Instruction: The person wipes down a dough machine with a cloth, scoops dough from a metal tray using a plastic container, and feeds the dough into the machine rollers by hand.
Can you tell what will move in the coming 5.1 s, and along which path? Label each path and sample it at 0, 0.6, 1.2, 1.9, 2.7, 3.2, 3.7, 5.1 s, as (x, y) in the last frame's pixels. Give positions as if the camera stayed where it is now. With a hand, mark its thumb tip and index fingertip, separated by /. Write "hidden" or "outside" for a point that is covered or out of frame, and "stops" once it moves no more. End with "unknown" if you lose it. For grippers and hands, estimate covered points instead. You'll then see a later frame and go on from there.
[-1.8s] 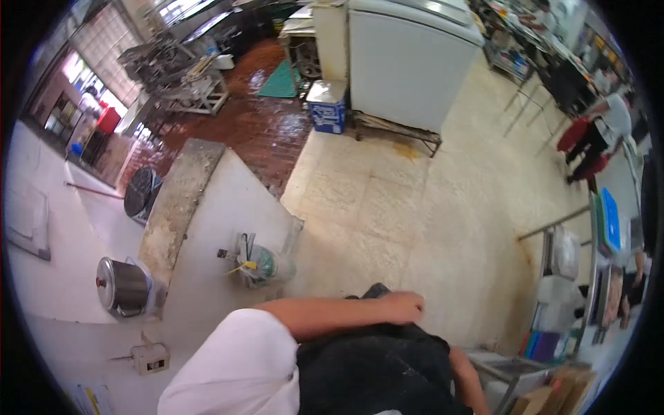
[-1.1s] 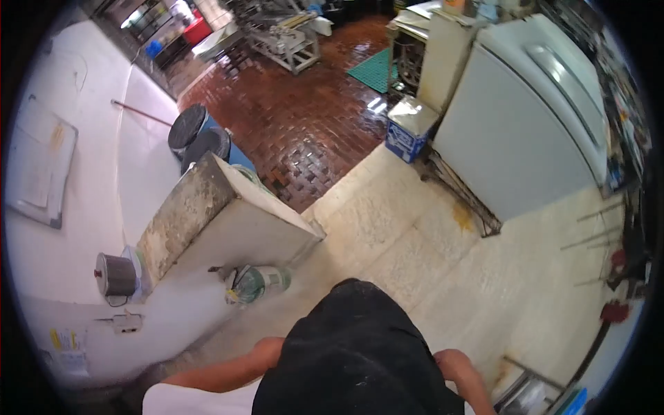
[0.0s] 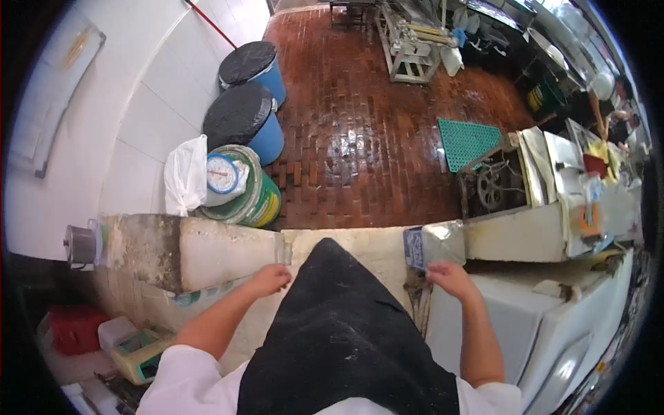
left hand: (289, 279)/(289, 282) (280, 191)/(280, 196) (295, 131)/(292, 133) (303, 18)/(304, 19) outside outside outside outside
right hand: (428, 277)/(429, 270) (412, 204)/(417, 211) (397, 108)/(401, 112) (383, 49)/(385, 53) (369, 6)/(368, 8) (379, 6)/(380, 8) outside outside

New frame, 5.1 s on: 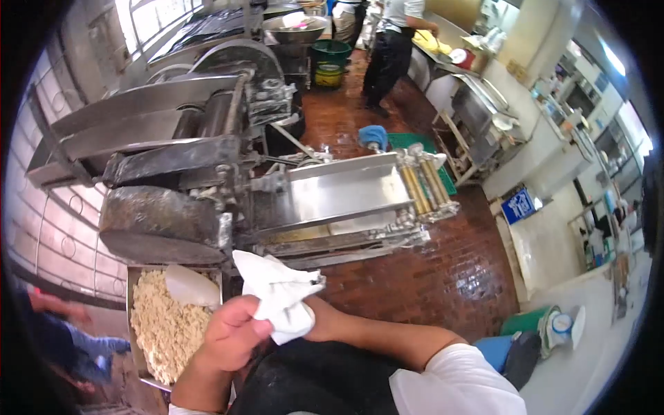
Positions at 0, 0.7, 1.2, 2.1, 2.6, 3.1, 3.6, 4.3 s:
white cloth: (278, 293) (332, 256) (348, 238) (306, 174) (361, 193) (365, 198) (369, 194) (347, 200)
left hand: (258, 324)/(266, 313) (303, 247)/(312, 234) (365, 216)/(359, 204) (320, 127)/(331, 128) (420, 174)/(420, 165) (391, 181)/(375, 161) (380, 169)/(388, 172) (346, 147)/(366, 151)
right hand: (274, 329)/(262, 304) (369, 217)/(357, 218) (344, 228)/(330, 229) (408, 161)/(380, 175) (389, 151)/(369, 161) (374, 159)/(348, 172) (470, 73)/(432, 82) (397, 167)/(394, 154)

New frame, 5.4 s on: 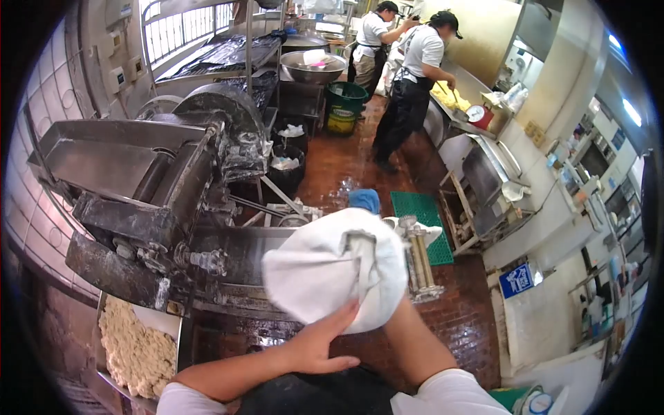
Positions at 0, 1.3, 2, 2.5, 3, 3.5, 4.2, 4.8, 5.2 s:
white cloth: (337, 268) (293, 299) (258, 310) (307, 296) (301, 296) (73, 322) (49, 290) (46, 286) (70, 242)
left hand: (358, 357)/(358, 310) (304, 303)/(304, 280) (289, 312)/(288, 282) (307, 319)/(313, 297) (327, 322)/(322, 291) (53, 310)/(48, 301) (54, 304)/(52, 306) (49, 291)/(45, 290) (73, 271)/(76, 242)
right hand: (367, 240)/(335, 233) (315, 291)/(293, 284) (294, 344)/(307, 269) (331, 294)/(343, 257) (317, 318)/(313, 279) (324, 263)/(306, 249) (159, 253)/(166, 236) (143, 242)/(157, 218) (72, 327)/(81, 227)

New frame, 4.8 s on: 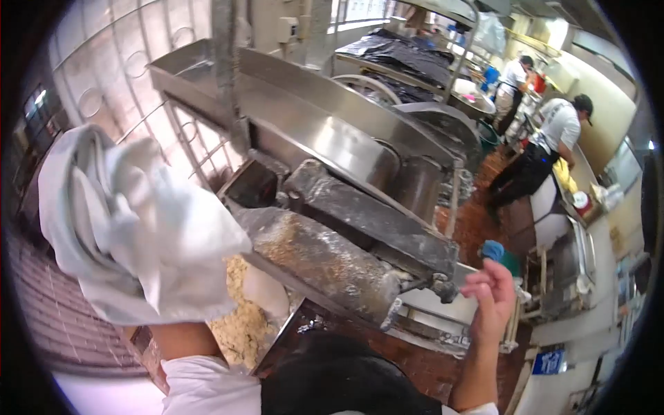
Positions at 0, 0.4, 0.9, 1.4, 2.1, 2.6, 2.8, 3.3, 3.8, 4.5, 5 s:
white cloth: (135, 228) (361, 260) (540, 312) (516, 317) (510, 317) (509, 366) (510, 352) (490, 353) (174, 214) (254, 188) hidden
left hand: (139, 238)/(131, 231) (381, 310)/(390, 266) (510, 354)/(528, 329) (519, 345)/(532, 335) (526, 321)/(526, 317) (526, 381)/(536, 353) (515, 364)/(525, 335) (508, 371)/(522, 330) (145, 218)/(155, 198) (204, 199)/(214, 200) (329, 357)/(324, 352)
right hand: (480, 285)/(488, 264) (449, 398)/(478, 274) (558, 324)/(563, 305) (528, 332)/(540, 313) (497, 353)/(516, 324) (466, 357)/(471, 336) (495, 346)/(504, 323) (497, 343)/(497, 319) (464, 338)/(469, 323) (461, 326)/(467, 318) (481, 267)/(473, 268)

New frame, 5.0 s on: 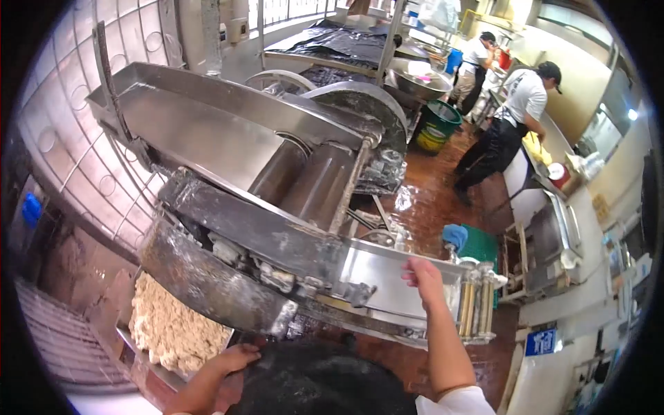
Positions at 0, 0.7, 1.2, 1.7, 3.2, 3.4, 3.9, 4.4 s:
left hand: (260, 361)/(260, 355) (355, 311)/(362, 292) (349, 295)/(361, 293) (358, 289)/(372, 273) (347, 293)/(362, 302) (363, 279)/(369, 270) (353, 297)/(360, 311) (356, 293)/(369, 276)
right hand: (415, 260)/(408, 261) (404, 179)/(405, 173) (403, 171)/(398, 169) (397, 175)/(398, 172) (396, 166)/(392, 175) (401, 179)/(407, 164) (399, 161)/(392, 177) (396, 184)/(398, 164)

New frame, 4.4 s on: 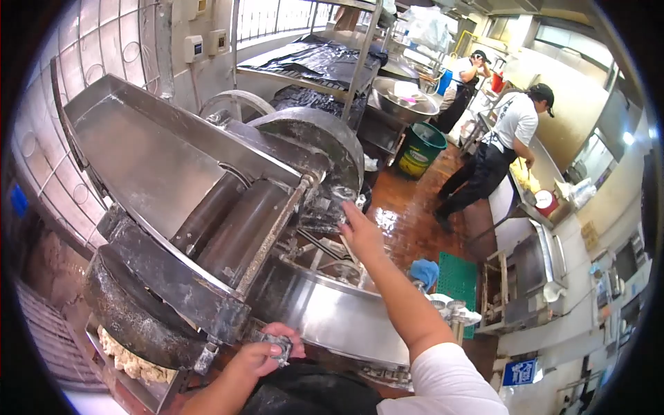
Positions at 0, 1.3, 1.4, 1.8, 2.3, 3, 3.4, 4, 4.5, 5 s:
left hand: (273, 349)/(292, 331) (273, 346)/(283, 355) (275, 346)/(286, 349) (281, 342)/(294, 334) (272, 342)/(291, 346) (273, 346)/(284, 354) (267, 350)/(289, 333) (270, 349)/(285, 355) (268, 334)/(288, 336) (268, 333)/(284, 344)
right hand: (343, 226)/(347, 204) (351, 200)/(345, 216) (348, 212)/(350, 212) (342, 217)/(347, 204) (346, 224)/(357, 208) (348, 202)/(342, 211) (339, 222)/(344, 203) (347, 207)/(348, 213) (340, 213)/(345, 201) (346, 200)/(346, 206)

